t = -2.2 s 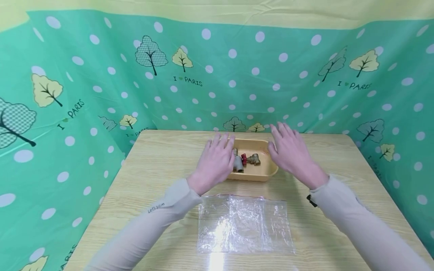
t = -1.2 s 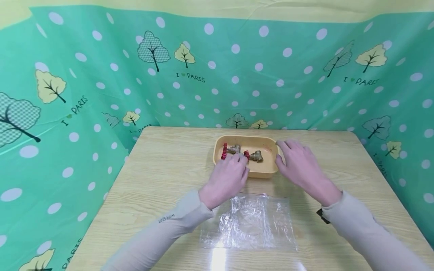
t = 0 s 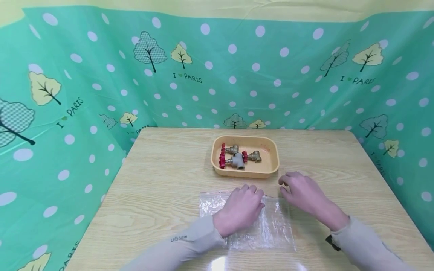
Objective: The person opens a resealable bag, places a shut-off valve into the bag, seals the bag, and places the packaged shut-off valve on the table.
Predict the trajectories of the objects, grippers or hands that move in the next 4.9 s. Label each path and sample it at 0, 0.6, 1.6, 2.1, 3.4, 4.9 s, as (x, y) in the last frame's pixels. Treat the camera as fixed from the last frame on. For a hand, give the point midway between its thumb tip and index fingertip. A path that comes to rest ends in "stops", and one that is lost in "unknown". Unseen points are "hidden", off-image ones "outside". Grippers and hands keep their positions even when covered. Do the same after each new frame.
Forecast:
clear resealable plastic bag: (277, 223) (277, 223) (277, 223) (278, 222) (280, 220) (281, 209)
left hand: (259, 204) (262, 221) (262, 229) (261, 231) (262, 232) (258, 217)
right hand: (280, 189) (281, 198) (281, 203) (282, 202) (289, 201) (298, 200)

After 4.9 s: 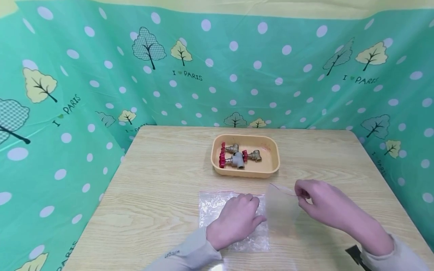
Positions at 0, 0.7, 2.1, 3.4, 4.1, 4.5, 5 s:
clear resealable plastic bag: (282, 211) (275, 208) (254, 202) stops
left hand: (258, 217) (260, 208) (257, 191) (254, 195) (256, 196) (254, 196) (251, 195)
right hand: (299, 201) (287, 203) (259, 204) (258, 192) (258, 195) (259, 195) (263, 197)

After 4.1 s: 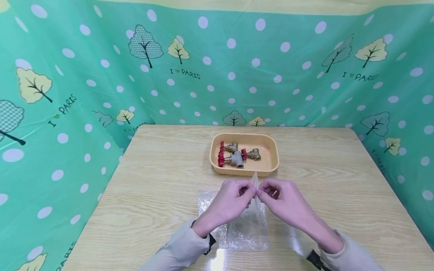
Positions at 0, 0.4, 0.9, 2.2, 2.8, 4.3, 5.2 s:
clear resealable plastic bag: (254, 202) (253, 201) (252, 200) (255, 198) (254, 198) (252, 195) (249, 194)
left hand: (255, 196) (252, 196) (249, 194) (242, 188) (260, 194) (260, 193) (256, 192)
right hand: (256, 195) (257, 194) (262, 196) (265, 198) (264, 198) (253, 200) (249, 198)

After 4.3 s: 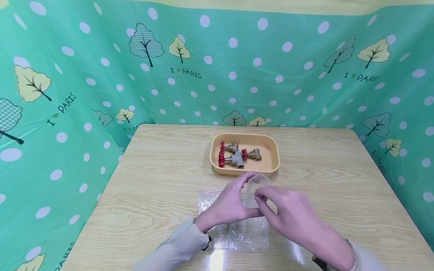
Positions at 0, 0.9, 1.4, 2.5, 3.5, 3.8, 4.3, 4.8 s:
right hand: (254, 201) (251, 199) (249, 204) (273, 146) (257, 145) (255, 151) (255, 155) (255, 158)

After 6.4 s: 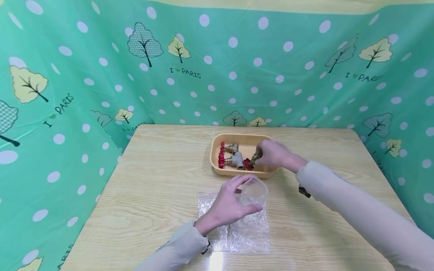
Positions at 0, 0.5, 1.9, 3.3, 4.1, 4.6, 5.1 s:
brass shut-off valve with red handwheel: (253, 160) (253, 159) (260, 154) (267, 158) (265, 169) (262, 178) (260, 185)
right hand: (257, 163) (254, 162) (262, 157) (268, 162) (267, 174) (264, 184) (262, 189)

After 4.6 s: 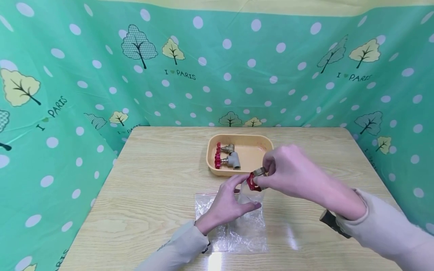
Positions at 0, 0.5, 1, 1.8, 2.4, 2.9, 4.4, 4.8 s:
brass shut-off valve with red handwheel: (258, 177) (255, 183) (253, 187) (251, 188) (250, 189) (250, 189) stops
right hand: (260, 182) (258, 188) (257, 191) (255, 192) (253, 193) (252, 196) (253, 194) (249, 196)

